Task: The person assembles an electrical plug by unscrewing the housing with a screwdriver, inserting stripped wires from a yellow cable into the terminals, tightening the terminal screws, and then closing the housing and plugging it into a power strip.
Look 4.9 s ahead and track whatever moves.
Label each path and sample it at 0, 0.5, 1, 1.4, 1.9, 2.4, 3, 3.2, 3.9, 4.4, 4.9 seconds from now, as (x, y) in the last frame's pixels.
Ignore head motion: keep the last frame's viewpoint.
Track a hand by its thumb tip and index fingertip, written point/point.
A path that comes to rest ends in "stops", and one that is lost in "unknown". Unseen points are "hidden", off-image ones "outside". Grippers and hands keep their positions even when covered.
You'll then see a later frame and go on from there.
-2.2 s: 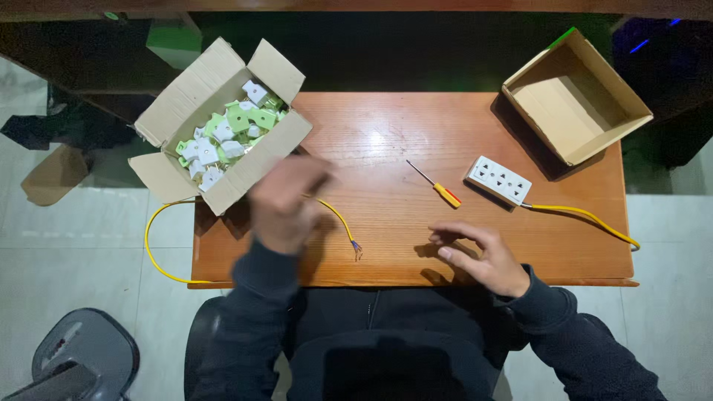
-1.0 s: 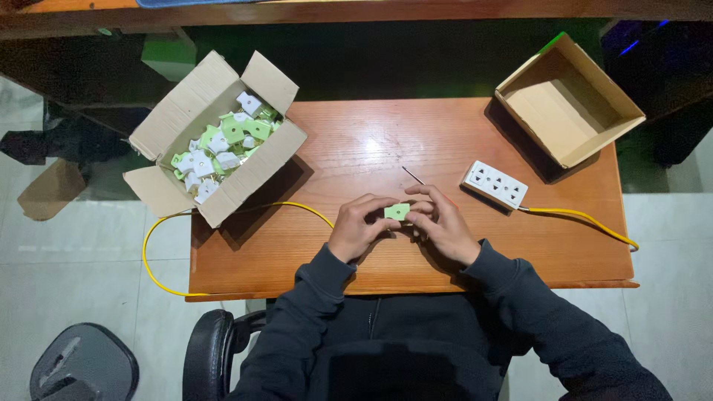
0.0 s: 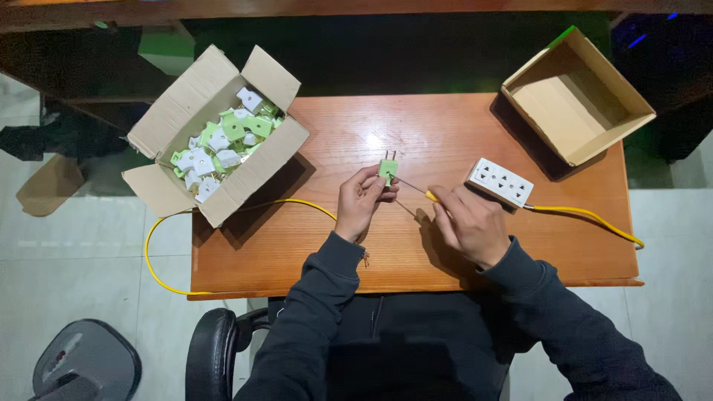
green plug housing base: (388, 170) (394, 178) (394, 179) (397, 182) stops
green plug cover: (388, 169) (394, 177) (394, 178) (397, 181) stops
brass plug prong: (387, 155) (395, 164) (395, 164) (399, 169) stops
brass plug prong: (394, 155) (400, 164) (401, 164) (405, 169) stops
left hand: (383, 179)/(385, 165) (395, 189)/(393, 180) (395, 188)/(393, 181) (398, 193)/(394, 184) stops
right hand: (436, 205)/(429, 191) (434, 202)/(445, 197) (433, 209)/(438, 213) (429, 209)/(438, 199) (434, 207)/(441, 198) (435, 205)/(442, 192) (434, 207)/(435, 202) (428, 213)/(435, 192) (424, 217)/(426, 184) (441, 209)/(426, 181) (440, 208)/(428, 186)

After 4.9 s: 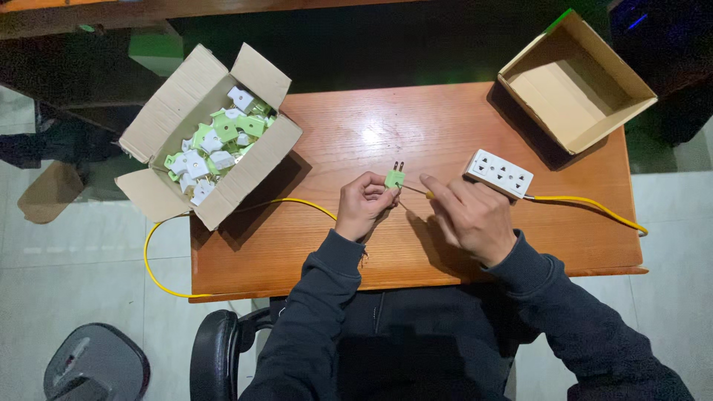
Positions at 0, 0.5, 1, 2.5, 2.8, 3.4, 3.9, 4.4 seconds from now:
green plug cover: (393, 178) (394, 178) (395, 179) (389, 180) (391, 182) (395, 180) (409, 189) (408, 194)
yellow and red screwdriver: (428, 194) (428, 195) (428, 198) hidden hidden hidden (413, 164) hidden
left hand: (398, 190)/(392, 181) (397, 191)/(391, 182) (398, 190)/(392, 181) (395, 192)/(387, 173) (386, 182)/(387, 172) (380, 177)/(382, 161) (378, 175)/(383, 160) (386, 184)/(387, 165)
right hand: (438, 202)/(426, 181) (427, 211)/(423, 178) (431, 212)/(420, 181) (392, 194)/(391, 166) (392, 196)/(393, 168) (390, 197)/(395, 164) (406, 206)/(410, 175) (392, 172)/(388, 162)

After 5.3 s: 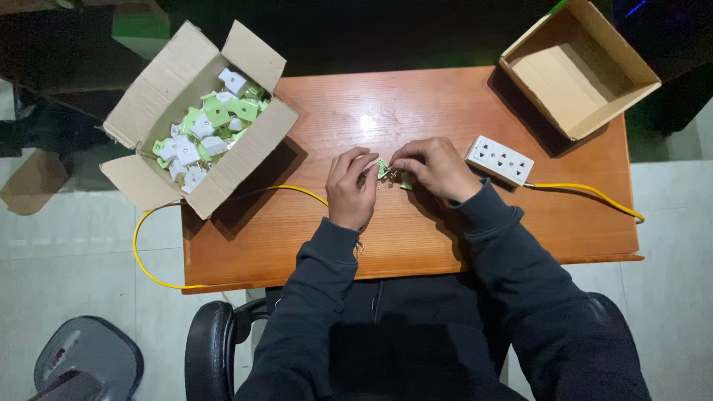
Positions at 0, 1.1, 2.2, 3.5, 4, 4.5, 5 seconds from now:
brass plug prong: hidden (374, 166) (381, 179) (384, 178) (381, 175) stops
left hand: (377, 166)/(378, 154) (380, 172)/(376, 156) (389, 180)/(383, 170) (392, 186)/(387, 167) (387, 176)/(379, 165) (384, 182)/(380, 171) (384, 179)/(378, 171)
right hand: (392, 165)/(389, 160) (394, 177)/(393, 169) (447, 181)/(435, 172) (443, 179)/(434, 170) (445, 180)/(436, 169) (447, 170)/(443, 170) (447, 173)/(440, 175)

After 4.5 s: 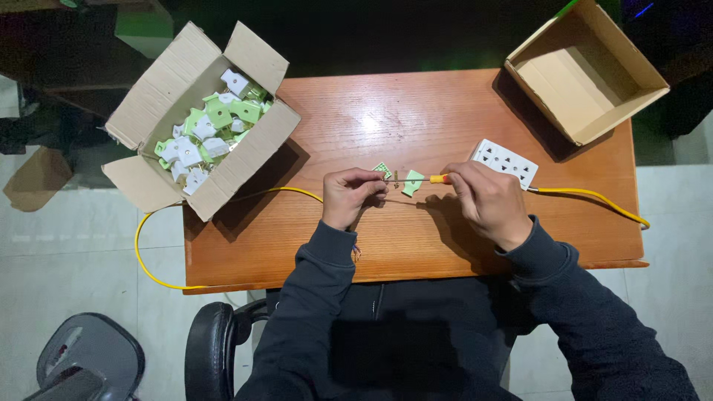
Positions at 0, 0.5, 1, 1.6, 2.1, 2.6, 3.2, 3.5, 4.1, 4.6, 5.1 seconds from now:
yellow and red screwdriver: (432, 179) (431, 180) (433, 179) (433, 178) (429, 178) (434, 176) (436, 172) (437, 174) (438, 174) (438, 173) (442, 168)
right hand: (450, 175)/(445, 173) (450, 177)/(442, 179) (452, 175)/(446, 177) (451, 169)/(445, 173) (444, 168)/(434, 169) (444, 183)/(440, 152) (445, 184)/(440, 146) (449, 186)/(440, 143) (452, 173)/(443, 150) stops

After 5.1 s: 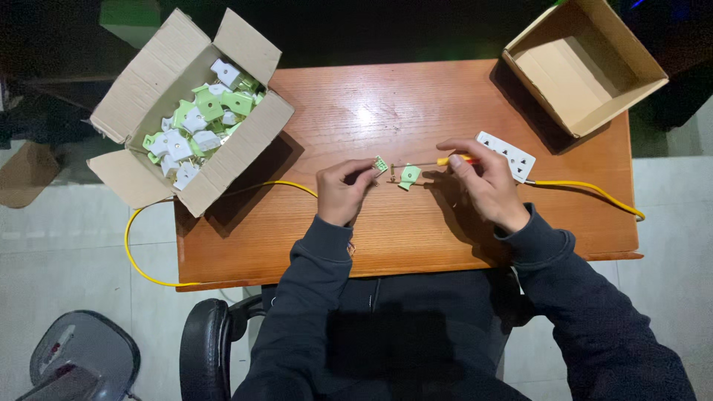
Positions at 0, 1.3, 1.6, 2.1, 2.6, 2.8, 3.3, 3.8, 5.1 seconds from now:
yellow and red screwdriver: (439, 162) (436, 167) (427, 171) (428, 171) (433, 174) (433, 166) stops
brass plug prong: (392, 173) (380, 156) (376, 162) (375, 161) (382, 170) stops
left hand: (380, 173)/(377, 163) (374, 164)/(373, 158) (380, 171)/(371, 148) (379, 172)/(375, 157) (387, 179)/(383, 165) stops
right hand: (451, 156)/(440, 144) (445, 163)/(434, 155) (436, 171)/(425, 163) (438, 169)/(427, 162) (449, 167)/(436, 161) (442, 172)/(439, 141) (451, 167)/(437, 144) (445, 169)/(434, 135) (448, 165)/(438, 145)

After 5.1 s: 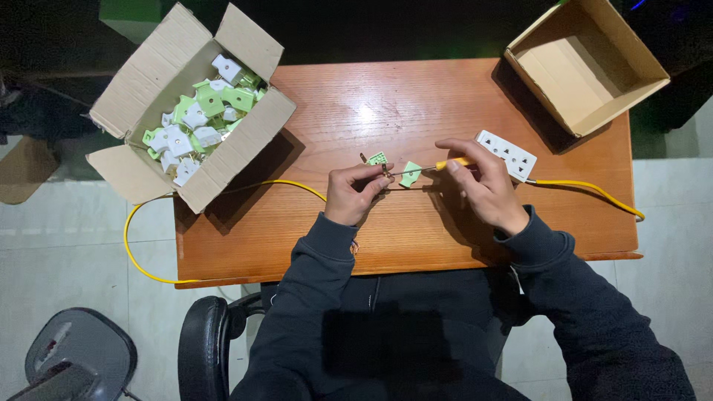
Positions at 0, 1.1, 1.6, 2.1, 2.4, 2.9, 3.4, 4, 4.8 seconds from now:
yellow and red screwdriver: (438, 166) (425, 150) (430, 153) stops
yellow cable with stripped wires: (299, 185) (299, 185) (299, 185) (299, 185) (297, 192) (318, 203) (316, 212) (319, 215) (319, 217)
brass plug prong: (385, 170) (389, 171) (403, 187) (409, 183) (411, 184) (412, 182) (412, 183) (410, 195) (400, 202)
left hand: (391, 180)/(390, 164) (394, 181)/(386, 145) (401, 190)/(396, 149) (336, 231)/(342, 212) (359, 212)/(357, 209) (381, 195)/(388, 182) (383, 196)/(397, 185) (397, 196)/(402, 191) (399, 203)/(400, 195)
right hand: (451, 163)/(440, 144) (430, 164)/(430, 157) (411, 182)/(407, 179) (417, 182)/(413, 178) (421, 185)/(417, 178) (420, 182)/(416, 178) (420, 180)/(416, 178) (414, 194)/(414, 189) (402, 203)/(401, 196)

